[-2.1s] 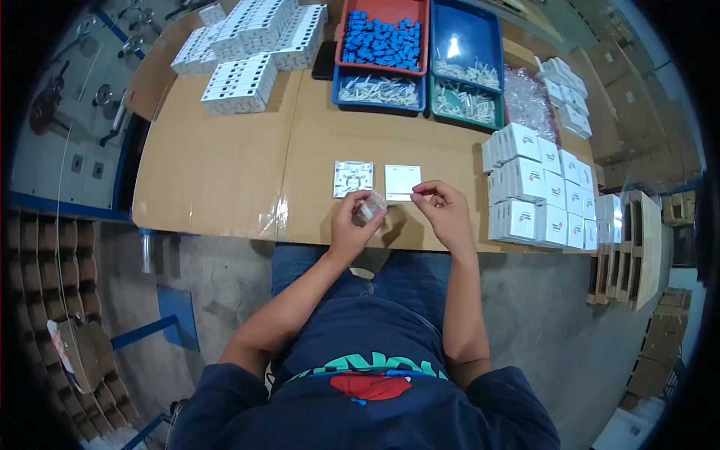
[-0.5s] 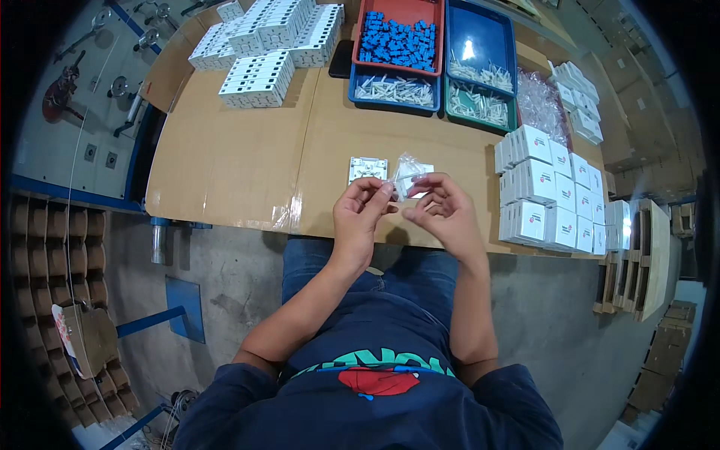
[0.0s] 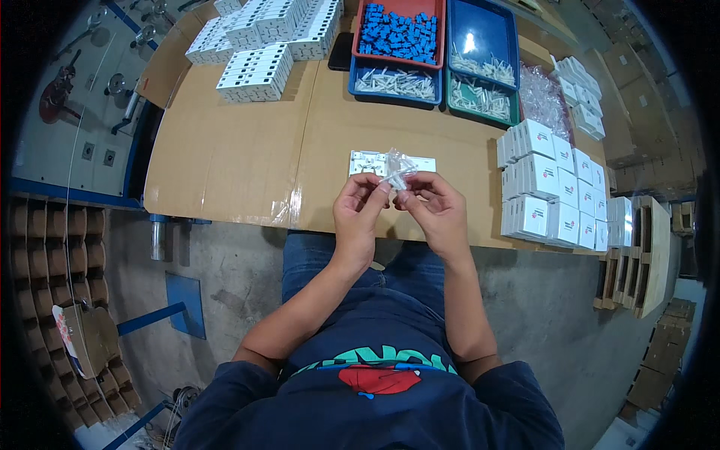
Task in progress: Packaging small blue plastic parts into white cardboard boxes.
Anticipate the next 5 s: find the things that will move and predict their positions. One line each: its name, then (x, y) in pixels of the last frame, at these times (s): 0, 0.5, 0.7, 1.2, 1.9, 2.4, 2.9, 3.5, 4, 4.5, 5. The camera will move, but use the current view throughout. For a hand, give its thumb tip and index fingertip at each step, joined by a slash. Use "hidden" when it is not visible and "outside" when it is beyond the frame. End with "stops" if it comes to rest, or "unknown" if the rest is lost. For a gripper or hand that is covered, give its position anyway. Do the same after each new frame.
small clear plastic bag of white parts: (395, 171) (390, 170) (394, 170) (393, 170) (389, 173) (385, 181) (392, 175) (399, 185) (395, 184) (384, 188) (388, 185)
left hand: (384, 186)/(380, 179) (381, 187)/(379, 174) (385, 189)/(382, 173) (387, 190)/(381, 172) (382, 188)/(383, 177) (383, 188)/(381, 180) (393, 197)/(384, 173) (395, 202)/(390, 180) (390, 194)/(389, 177) stops
right hand: (401, 198)/(404, 179) (401, 194)/(403, 178) (404, 191)/(406, 176) (402, 194)/(406, 176) (400, 194)/(405, 180) (401, 195)/(404, 185) (405, 193)/(410, 184) (408, 193)/(414, 162) (402, 200)/(405, 174) (402, 200)/(399, 188) (400, 198)/(401, 192)

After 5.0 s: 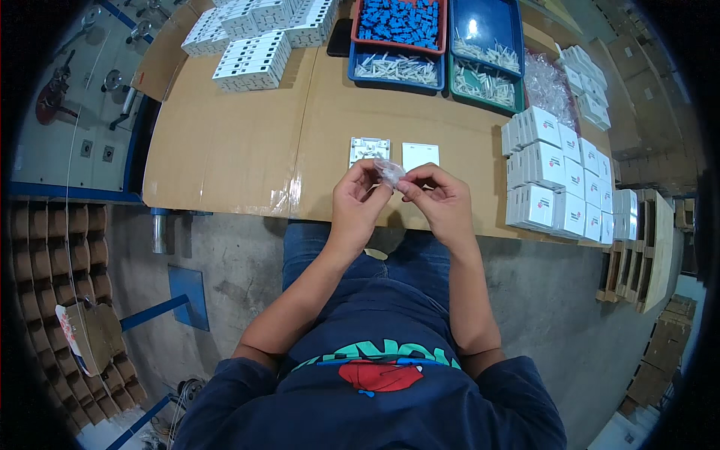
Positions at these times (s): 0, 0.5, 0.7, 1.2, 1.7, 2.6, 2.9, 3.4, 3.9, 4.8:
small clear plastic bag of white parts: (389, 172) (384, 169) (390, 168) (389, 171) (397, 170) (413, 182) (407, 181) (403, 183) (404, 179) (401, 176)
left hand: (389, 183)/(384, 165) (387, 179)/(378, 157) (390, 180)/(383, 163) (382, 174)/(382, 166) (394, 187)/(389, 165) (399, 189)/(398, 179) (396, 187)/(394, 181) (394, 188)/(393, 176) (402, 196)/(394, 177) (390, 187)/(389, 180)
right hand: (402, 186)/(403, 180) (405, 186)/(402, 175) (406, 185)/(405, 174) (403, 186)/(402, 177) (404, 184)/(404, 177) (411, 183)/(414, 169) stops

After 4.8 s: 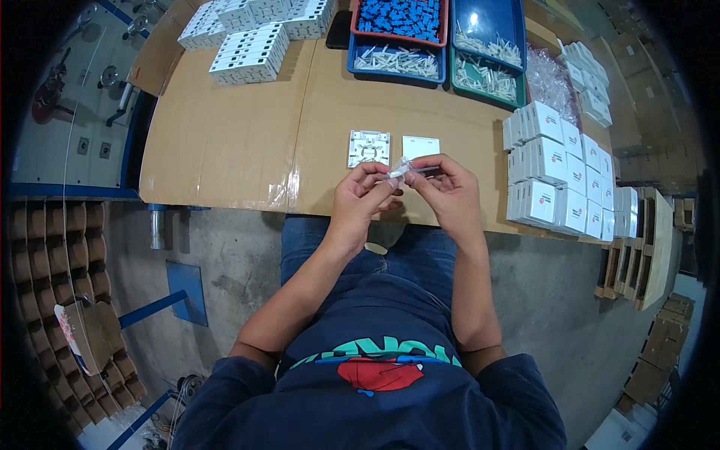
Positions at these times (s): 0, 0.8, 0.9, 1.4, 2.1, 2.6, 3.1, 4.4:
thin white plastic pin: (425, 169) (428, 168) (428, 168) (428, 171) (429, 175) (425, 169) (423, 178) (442, 175)
left hand: (391, 181)/(390, 173) (390, 176)/(391, 172) (389, 175)/(390, 167) (397, 181)/(393, 169) (398, 185)/(391, 167) (391, 176)/(391, 169) (381, 168)/(387, 160) (389, 175)/(394, 168)
right hand: (410, 178)/(411, 166) (411, 178)/(415, 164) (411, 178)/(415, 165) (412, 178)/(413, 166) (414, 175)/(411, 166) (414, 175)/(413, 161) (414, 182)/(411, 168) (419, 167)/(420, 162)

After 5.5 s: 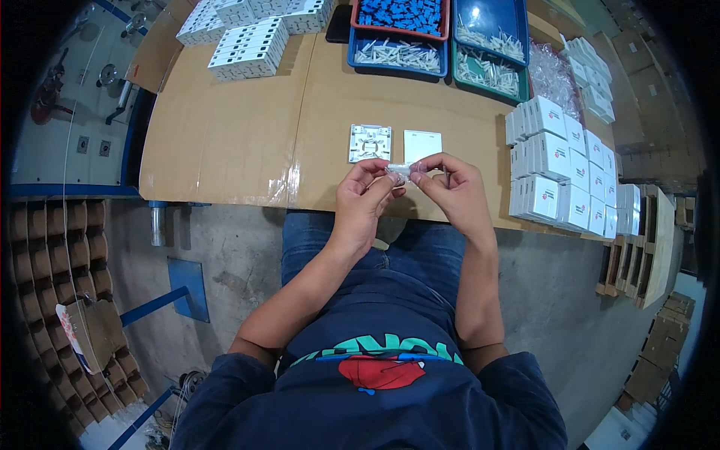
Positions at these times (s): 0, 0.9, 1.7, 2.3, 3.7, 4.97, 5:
small clear plastic bag of white parts: (399, 173) (402, 178) (403, 172) (408, 160) (404, 175) (424, 170) (424, 167)
thin white plastic pin: (440, 174) (438, 173) (437, 169) (444, 156) (456, 178) (466, 167) (466, 167)
left hand: (391, 177)/(388, 163) (391, 173)/(396, 160) (396, 171)/(401, 160) (399, 170)/(399, 156) (367, 180)/(370, 164) (411, 171)/(414, 166) (414, 172)/(415, 164)
right hand: (415, 179)/(415, 172) (413, 181)/(412, 166) (413, 168)/(411, 161) (420, 153)/(422, 151) (423, 168)/(426, 161) (437, 157)/(442, 154) (437, 156)/(441, 153)

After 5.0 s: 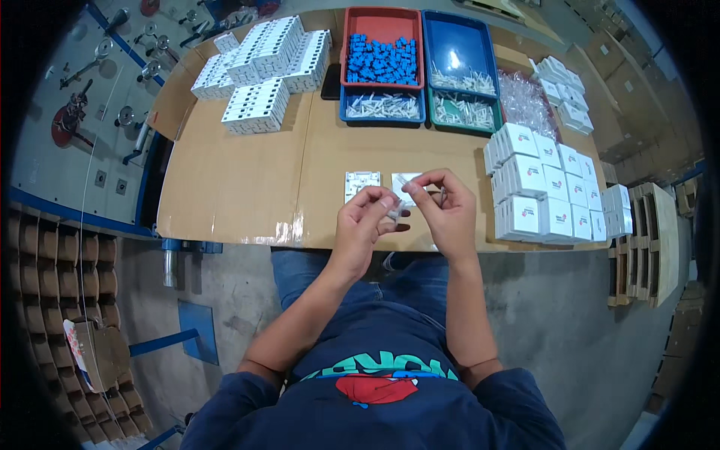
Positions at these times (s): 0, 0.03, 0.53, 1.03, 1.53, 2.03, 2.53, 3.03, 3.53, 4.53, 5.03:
small clear plastic bag of white parts: (401, 198) (400, 196) (391, 190) (394, 191) (389, 194) (386, 193) (390, 193) (389, 195) (383, 198) (383, 197) (388, 200)
thin white plastic pin: (435, 191) (435, 191) (427, 184) (428, 188) (421, 187) (432, 182) (404, 182) hidden hidden hidden hidden
left hand: (389, 200)/(393, 196) (392, 201)/(394, 195) (395, 198)/(392, 192) (389, 196)/(393, 190) (376, 193)/(385, 186) (373, 191)/(381, 191) (377, 194)/(386, 193) stops
right hand: (410, 186)/(414, 184) (409, 185)/(413, 182) (405, 179)/(408, 174) (405, 183)/(407, 180) (401, 185)/(403, 181) (444, 160)/(425, 167) (418, 173)/(410, 164) (399, 186)/(405, 182) (391, 197)/(393, 192) (397, 203)/(395, 195) (397, 200)/(396, 195)

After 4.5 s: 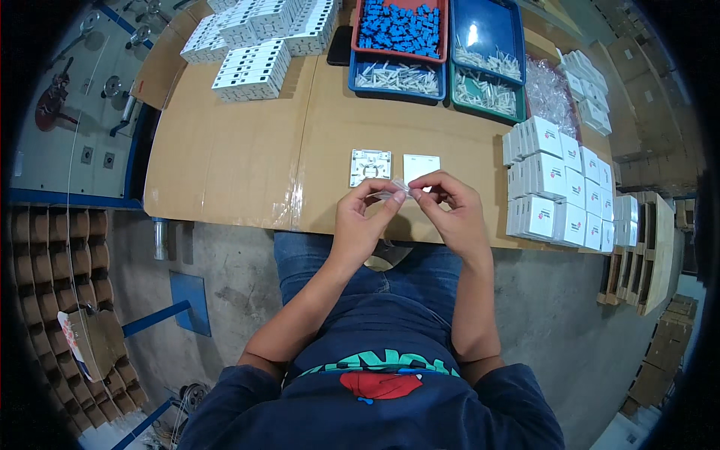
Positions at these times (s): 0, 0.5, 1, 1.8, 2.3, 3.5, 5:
small clear plastic bag of white parts: (398, 190) (404, 194) (402, 193) (400, 199) (398, 204) (385, 210) (374, 174)
left hand: (397, 194)/(397, 189) (393, 192)/(394, 185) (393, 189)/(396, 180) (389, 191)/(393, 184) (391, 195)/(392, 188) (376, 205)/(386, 205) (365, 182)/(365, 174)
right hand: (414, 199)/(413, 189) (414, 194)/(414, 188) (415, 193)/(416, 187) (413, 195)/(416, 194) (405, 198)/(409, 198) (396, 209)/(393, 202) (384, 178)/(386, 173)

